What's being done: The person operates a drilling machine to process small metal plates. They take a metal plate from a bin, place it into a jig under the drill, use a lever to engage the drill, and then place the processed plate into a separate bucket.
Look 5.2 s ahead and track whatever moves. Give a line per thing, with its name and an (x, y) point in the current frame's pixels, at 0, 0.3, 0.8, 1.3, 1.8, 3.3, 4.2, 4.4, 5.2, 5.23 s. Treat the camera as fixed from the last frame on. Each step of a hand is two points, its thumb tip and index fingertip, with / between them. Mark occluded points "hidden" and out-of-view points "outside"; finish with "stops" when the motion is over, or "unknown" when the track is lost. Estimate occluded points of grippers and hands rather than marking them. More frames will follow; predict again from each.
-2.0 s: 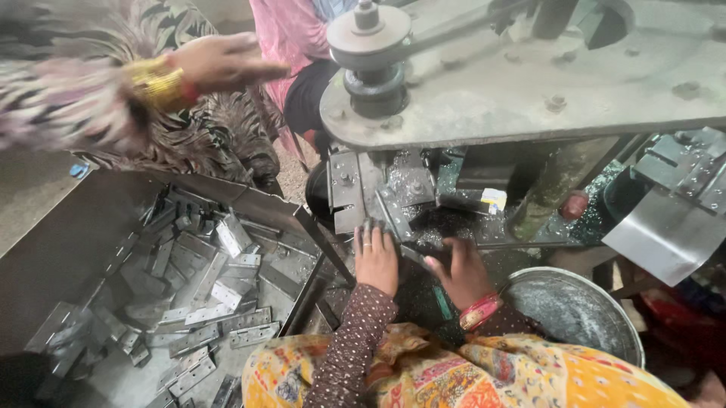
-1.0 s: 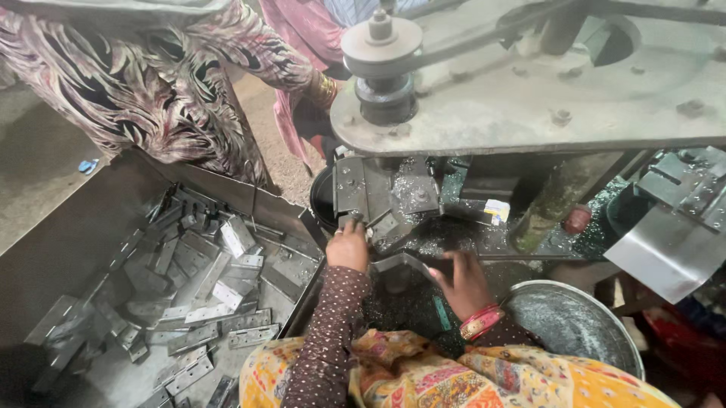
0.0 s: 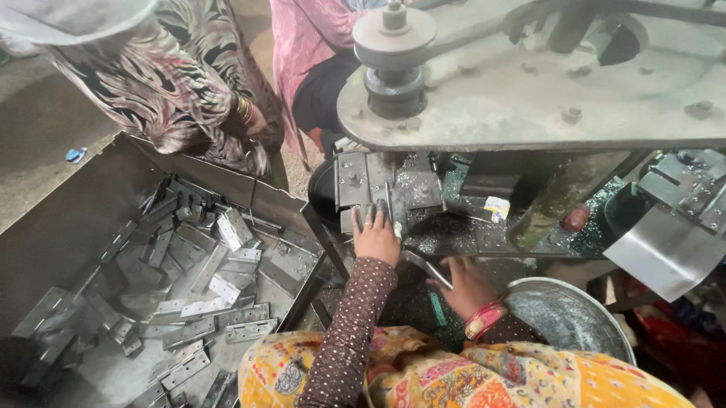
bent metal drill lever: (420, 263) (424, 264) (418, 268) (421, 270) (419, 266) (415, 248) (417, 255) stops
steel hinge plate: (383, 202) (385, 193) (383, 190) (382, 183) (381, 173) stops
steel hinge plate: (225, 290) (225, 290) (225, 290) (225, 290) (225, 290) (221, 277) (358, 225) (370, 219) (389, 210) (389, 208)
left hand: (397, 234)/(384, 211) (393, 227)/(385, 210) (393, 232)/(382, 211) (391, 213)/(384, 205) (388, 202)/(384, 194) (258, 288)/(240, 269) (338, 236)/(324, 224) (353, 252)/(327, 224) (398, 238)/(385, 217) (398, 237)/(385, 217)
right hand: (433, 285)/(448, 267) (438, 295)/(449, 274) (436, 300)/(451, 301) (439, 304)/(452, 296) (434, 300)/(447, 290) (436, 250)/(449, 239) (435, 261)/(444, 246) (434, 262)/(442, 247) (433, 270)/(446, 253) (433, 271)/(445, 253)

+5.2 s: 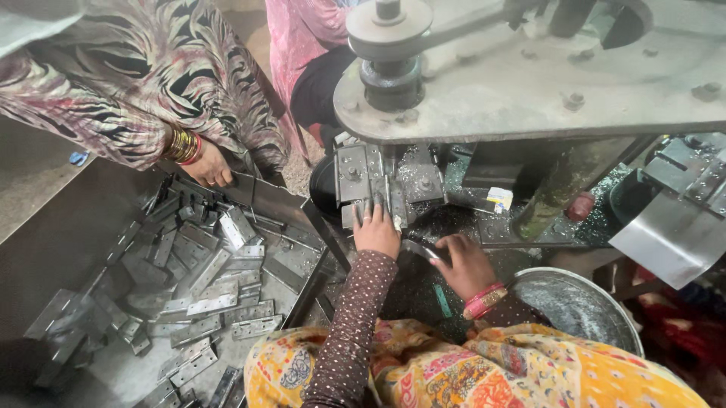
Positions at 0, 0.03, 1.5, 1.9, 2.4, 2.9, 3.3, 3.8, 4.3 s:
steel hinge plate: (386, 199) (386, 198) (379, 178) (379, 178) (380, 159) (380, 160) (392, 204) (373, 195) (368, 203)
left hand: (396, 228)/(383, 208) (396, 227)/(383, 208) (386, 204)/(377, 190) (388, 206)/(379, 194) (384, 197)/(381, 184) (378, 185)/(376, 176) (387, 234)/(383, 214) (383, 201)/(377, 193) (353, 219)/(344, 197)
right hand: (432, 260)/(444, 242) (431, 260)/(443, 242) (433, 284)/(448, 269) (437, 290)/(450, 280) (437, 294)/(449, 281) (436, 300)/(451, 291) (428, 256)/(450, 238) (434, 260)/(449, 243) (433, 261)/(449, 244)

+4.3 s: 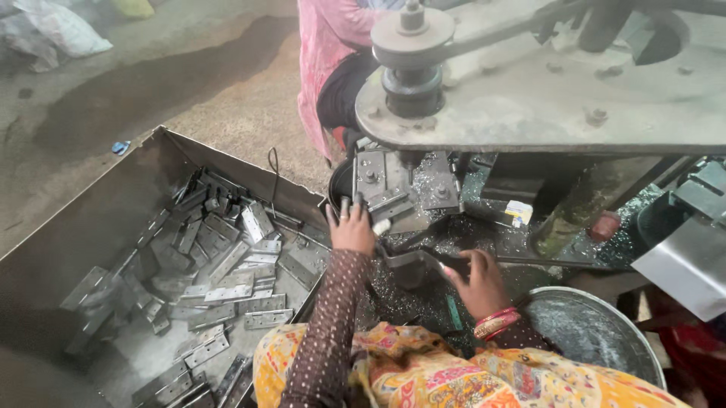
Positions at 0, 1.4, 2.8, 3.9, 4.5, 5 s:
steel hinge plate: (386, 206) (396, 185) (395, 163) stops
left hand: (370, 222)/(363, 200) (405, 214)/(398, 205) (376, 221)/(371, 204) (256, 284)/(240, 281) (238, 293)/(237, 265) (239, 286)/(239, 256)
right hand: (447, 269)/(464, 253) (451, 310)/(463, 300) (455, 286)/(471, 274) (457, 255)/(470, 242) (460, 261)/(471, 251) (460, 263)/(472, 249)

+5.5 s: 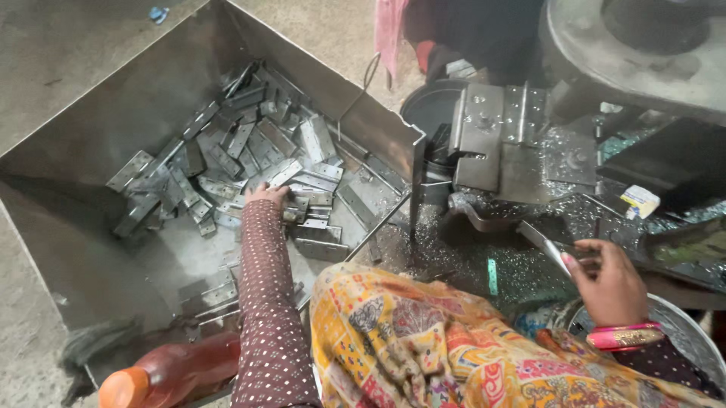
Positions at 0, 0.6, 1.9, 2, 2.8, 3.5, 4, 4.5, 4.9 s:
bent metal drill lever: (533, 237) (536, 238) (541, 245) (537, 245) (524, 243) (514, 252) (518, 244) (525, 248) (543, 255)
steel hinge plate: (265, 195) (269, 203) (526, 186) (524, 178) (520, 150) (515, 141) (520, 132) (518, 144) (534, 203)
left hand: (281, 217)/(286, 189) (281, 215)/(284, 206) (512, 224)/(509, 192) (512, 220)/(505, 191) (513, 188)/(506, 170) (508, 175)/(503, 159) (507, 162)/(506, 153) (503, 177)/(502, 166) (507, 224)/(509, 211)
right hand: (566, 257)/(582, 245) (567, 259)/(583, 245) (548, 265)/(568, 254) (545, 267)/(563, 258) (528, 283)/(551, 272) (525, 299)/(541, 288) (527, 288)/(546, 287) (544, 272)/(569, 265) (564, 265)/(592, 253)

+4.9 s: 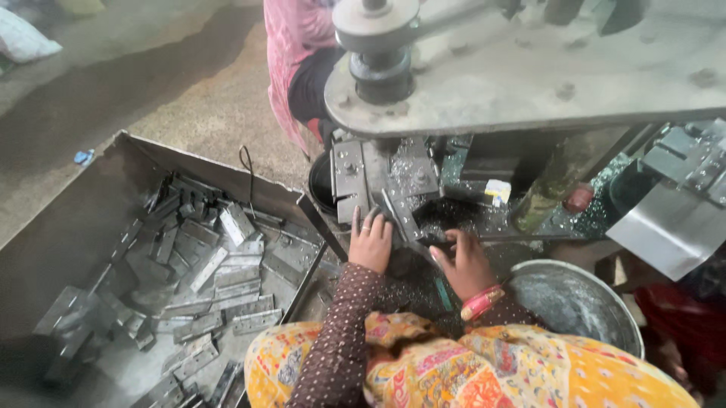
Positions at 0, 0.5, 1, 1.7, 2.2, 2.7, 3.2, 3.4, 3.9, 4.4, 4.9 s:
steel hinge plate: (391, 212) (369, 191) (382, 190) (381, 177) (380, 172) (379, 159) (376, 154) stops
steel hinge plate: hidden hidden hidden hidden hidden hidden hidden (233, 268) (248, 260) (246, 258) (247, 247)
left hand: (386, 234)/(385, 223) (378, 210)/(376, 196) (396, 218)/(380, 199) (386, 203)/(380, 193) (386, 199)/(382, 190) (383, 192)/(381, 186) (363, 210)/(356, 198) (287, 231)/(282, 222) (250, 281)/(246, 259) (248, 259)/(250, 252) (251, 260)/(238, 239)
right hand: (434, 250)/(451, 234) (432, 251)/(447, 236) (433, 255)/(445, 246) (436, 281)/(452, 268) (434, 280)/(452, 272) (435, 275)/(453, 266) (442, 277)/(462, 267) (439, 255)/(454, 238) (441, 260)/(453, 244) (443, 266)/(455, 249) (437, 276)/(448, 259)

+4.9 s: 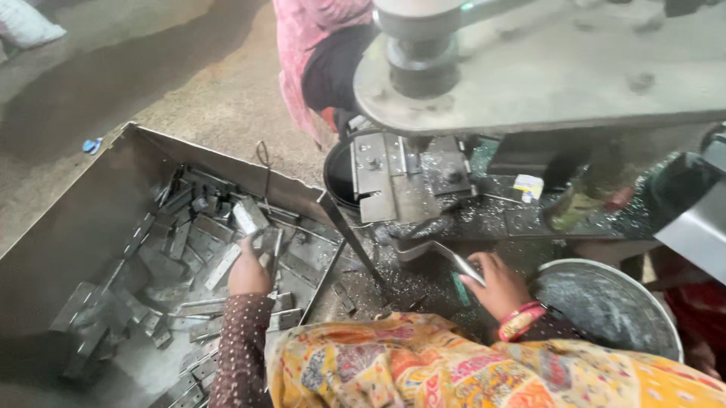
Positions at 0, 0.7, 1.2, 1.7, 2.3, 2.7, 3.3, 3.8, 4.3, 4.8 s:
bent metal drill lever: (445, 252) (442, 249) (439, 248) (441, 253) (440, 244) (446, 260) (446, 259) (443, 261) (445, 267) (443, 249)
steel hinge plate: (265, 245) (416, 198) (409, 188) (413, 187) (409, 173) (408, 173) (408, 175) (402, 166) (402, 161) (418, 196)
left hand: (270, 258)/(256, 236) (418, 226)/(406, 203) (415, 210)/(402, 191) (415, 216)/(407, 202) (410, 202)/(403, 196) (409, 201)/(402, 194) (414, 213)/(404, 201) (409, 196)/(402, 184) (401, 185)/(399, 182) (416, 227)/(408, 215)
right hand: (462, 277)/(474, 259) (462, 284)/(473, 268) (464, 280)/(474, 269) (462, 284)/(474, 278) (459, 278)/(471, 269) (461, 293)/(474, 285) (463, 293)/(478, 285) (463, 301)/(477, 291) (466, 297)/(475, 291) (462, 257)/(478, 238)

